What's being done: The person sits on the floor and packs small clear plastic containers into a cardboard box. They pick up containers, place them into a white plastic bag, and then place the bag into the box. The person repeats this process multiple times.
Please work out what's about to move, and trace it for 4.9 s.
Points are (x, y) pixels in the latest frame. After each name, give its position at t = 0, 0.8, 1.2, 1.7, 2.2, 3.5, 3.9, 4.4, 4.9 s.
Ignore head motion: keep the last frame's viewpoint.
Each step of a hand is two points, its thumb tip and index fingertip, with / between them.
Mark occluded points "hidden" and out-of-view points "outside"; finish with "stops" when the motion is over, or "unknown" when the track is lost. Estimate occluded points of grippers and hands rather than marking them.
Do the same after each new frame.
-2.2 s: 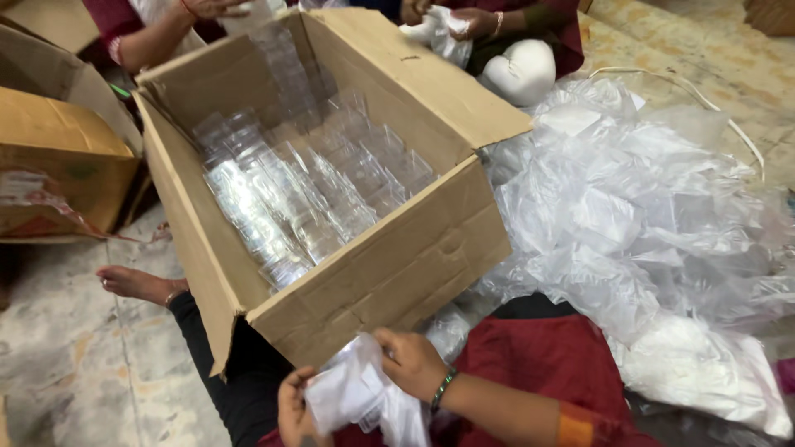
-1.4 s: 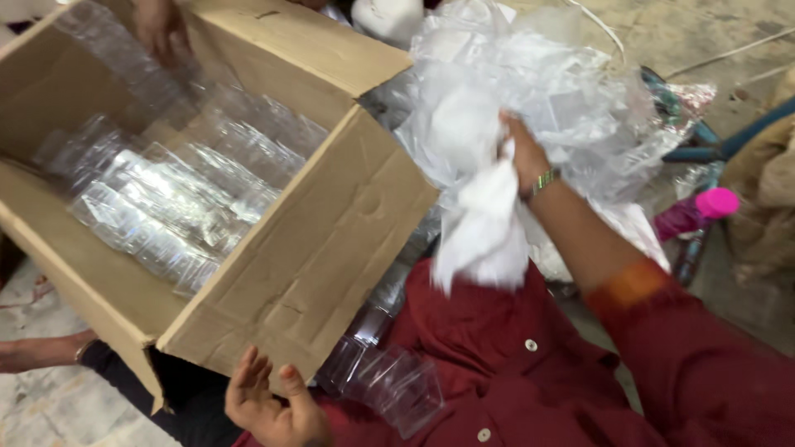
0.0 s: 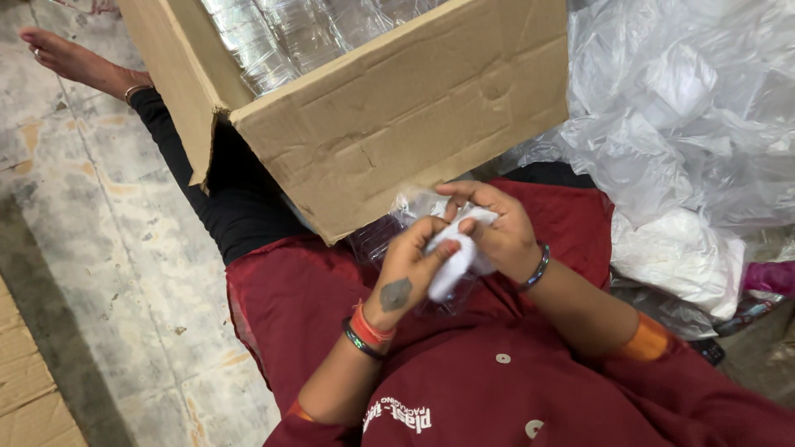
bundle of white plastic bags: (453, 255) (466, 270) (607, 275) (540, 252) (544, 255) (541, 256) (619, 170) (498, 245) (470, 287)
thin translucent plastic bag: hidden (440, 241) (526, 258) (459, 338) (463, 312) (468, 287) (672, 58) hidden hidden
small clear plastic container: (426, 279) (426, 279) (426, 279) (426, 279) (426, 279) (469, 284) (673, 57) hidden hidden
left hand: (457, 244)/(450, 234) (419, 218)/(424, 227) (448, 231)/(484, 231) (402, 329)/(401, 323) (415, 298)/(414, 277) (438, 221)/(446, 223) (370, 232)/(341, 208) (504, 239)/(485, 217) (445, 239)/(442, 241)
right hand: (463, 223)/(443, 193) (486, 208)/(456, 214) (562, 228)/(572, 231) (471, 304)/(456, 269) (481, 299)/(465, 259) (498, 308)/(487, 257) (727, 73)/(700, 69) (522, 194)/(502, 187) (482, 232)/(473, 231)

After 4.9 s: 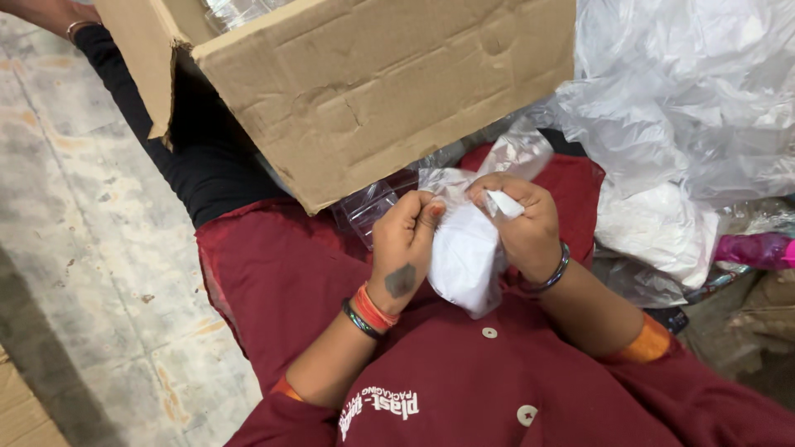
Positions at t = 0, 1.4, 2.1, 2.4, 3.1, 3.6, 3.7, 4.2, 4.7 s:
bundle of white plastic bags: (466, 255) (506, 226) (540, 200) (470, 284) (646, 140) (437, 221) (432, 216) (432, 242) (446, 256)
thin translucent plastic bag: hidden (432, 285) (462, 277) (470, 297) (630, 65) hidden hidden hidden hidden
small clear plastic container: (370, 211) (370, 211) (468, 238) (480, 256) hidden hidden hidden hidden hidden
left hand: (442, 204)/(439, 207) (388, 263)/(382, 259) (418, 232)/(405, 195) (429, 228)/(437, 217) (326, 172)/(282, 150) (441, 211)/(408, 169) (428, 208)/(408, 191) (405, 199)/(401, 206) (384, 199)/(396, 206)
right hand: (480, 197)/(471, 197) (434, 236)/(416, 206) (498, 227)/(487, 214) (491, 217)/(482, 205) (731, 2)/(689, 19) (437, 185)/(432, 182) (429, 178)/(419, 182) (432, 194)/(426, 193) (460, 195)/(439, 213)

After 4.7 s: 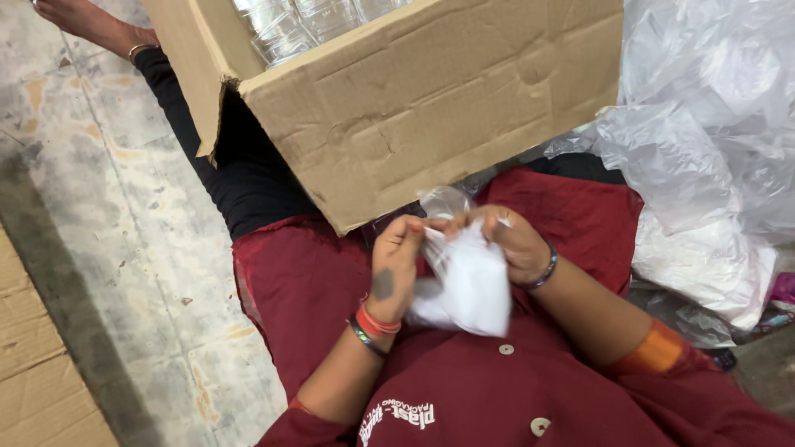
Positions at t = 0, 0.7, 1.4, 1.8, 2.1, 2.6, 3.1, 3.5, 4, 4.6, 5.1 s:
bundle of white plastic bags: (472, 283) (471, 291) (426, 247) (444, 251) (458, 261) (476, 257) (483, 253) (493, 272) (521, 285) (471, 258) (460, 258)
thin translucent plastic bag: hidden (476, 321) (431, 256) (446, 258) (455, 266) (466, 284) (472, 285) (477, 286) (460, 259) (424, 243) (446, 280)
small clear plastic container: (402, 228) (402, 228) (402, 228) (402, 228) (402, 228) (402, 228) (402, 228) (402, 228) (402, 228) (402, 228) (436, 261)
left hand: (413, 221)/(424, 229) (400, 217)/(409, 225) (411, 199)/(410, 207) (394, 194)/(405, 207) (433, 208)/(429, 201) (424, 202)/(417, 200) (442, 210)/(433, 201) (428, 200)/(428, 200) (391, 192)/(396, 206) (379, 237)/(374, 235) (392, 254)/(376, 230)
right hand: (490, 226)/(467, 240) (443, 232)/(428, 225) (417, 237)/(417, 216) (437, 216)/(433, 213) (445, 214)/(442, 210) (467, 200)/(463, 203) (482, 193)/(479, 200) (489, 192)/(470, 191) (468, 218)/(467, 227) (441, 213)/(439, 199) (470, 241)/(451, 231)

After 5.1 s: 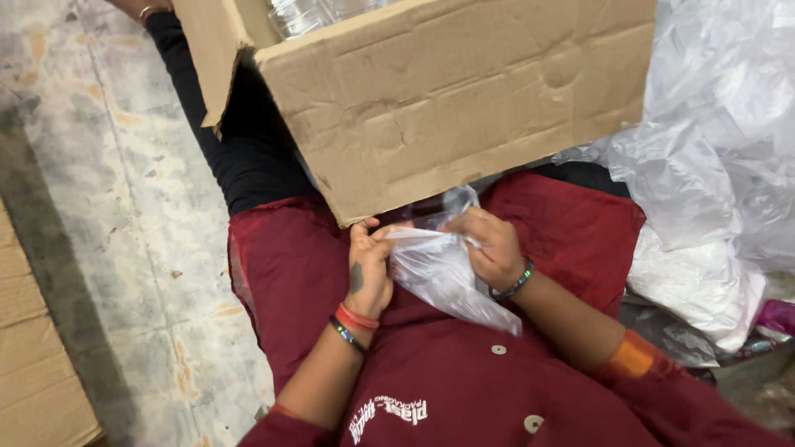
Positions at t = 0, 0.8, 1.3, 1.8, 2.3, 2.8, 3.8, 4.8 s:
large open cardboard box: (429, 87) (429, 87) outside outside (352, 43) stops
bundle of white plastic bags: (457, 255) (494, 301) (666, 157) (559, 158) (441, 208) (432, 222) (541, 211) (418, 197)
thin translucent plastic bag: (441, 276) (450, 262) (742, 101) hidden hidden hidden hidden hidden
thin translucent plastic bag: hidden hidden hidden hidden hidden hidden (486, 207) (416, 175)
small clear plastic container: (435, 255) (454, 254) hidden hidden hidden hidden hidden hidden
small clear plastic container: hidden hidden hidden (374, 195) (374, 195) (374, 195) (374, 195) (408, 185)
left hand: (389, 245)/(376, 220) (414, 200)/(423, 205) (406, 194)/(408, 187) outside (444, 176)/(431, 161) (413, 176)/(410, 175) (431, 173)/(439, 171) (380, 153)/(379, 130)
right hand: (469, 239)/(451, 227) (486, 281)/(487, 262) outside/(767, 107) (647, 119)/(655, 92) (454, 144)/(437, 138) (437, 172)/(431, 176) (507, 175)/(513, 185) (444, 129)/(440, 114)

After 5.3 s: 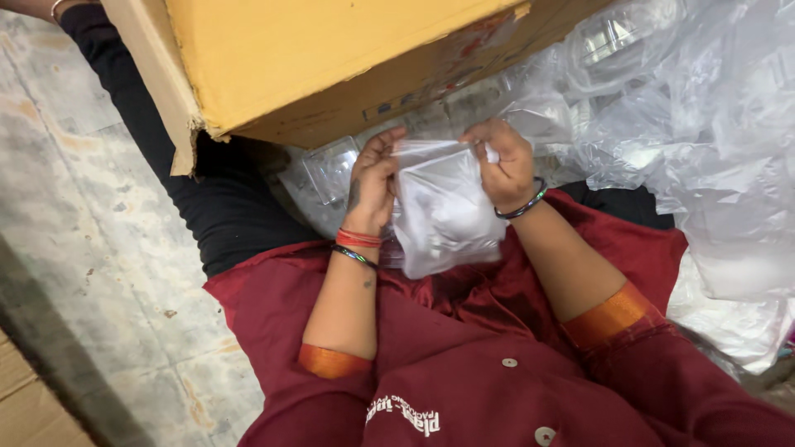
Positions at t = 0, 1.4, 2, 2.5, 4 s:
bundle of white plastic bags: (460, 211) (500, 206) (527, 230) (493, 233) (464, 247)
small clear plastic container: (330, 171) (369, 200) (401, 190) (409, 201) hidden
left hand: (397, 166)/(402, 135) (380, 219)/(328, 181) (401, 199)/(366, 173) (341, 169)/(311, 141) (440, 184)/(434, 187)
right hand: (473, 142)/(465, 137) (488, 163)/(490, 117) (482, 179)/(479, 179) (438, 197)/(441, 198) (478, 191)/(466, 174)

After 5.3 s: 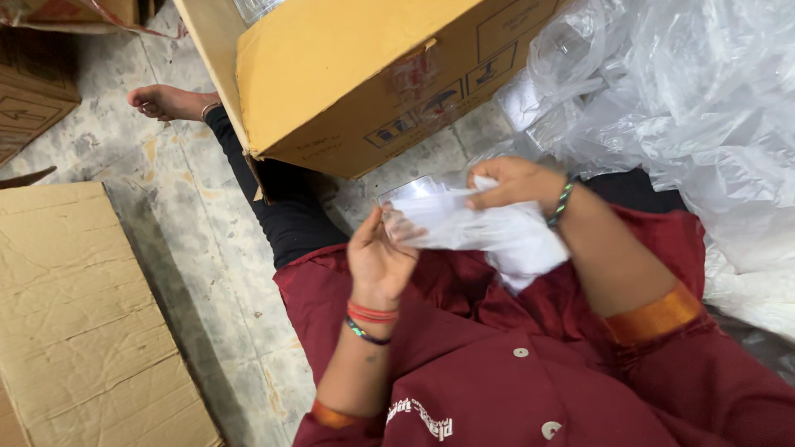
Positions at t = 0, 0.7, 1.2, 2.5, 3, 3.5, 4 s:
bundle of white plastic bags: (528, 246) (467, 228) (458, 216) (469, 204) (465, 206) (498, 236) (491, 247)
thin translucent plastic bag: (453, 223) (427, 218) (432, 206) hidden hidden hidden hidden
thin translucent plastic bag: hidden hidden hidden hidden hidden (439, 192) (431, 215)
small clear plastic container: (416, 199) (422, 213) (435, 207) hidden hidden hidden hidden
left hand: (384, 218)/(386, 220) (385, 207)/(379, 184) (406, 148)/(422, 158) (446, 161)/(443, 160) (431, 153)/(431, 163) (383, 148)/(399, 159) (390, 195)/(384, 186)
right hand: (465, 203)/(471, 198) (456, 187)/(442, 174) (444, 154)/(447, 151) (461, 146)/(454, 147) (460, 146)/(456, 147) (470, 155)/(468, 170) (446, 191)/(451, 169)

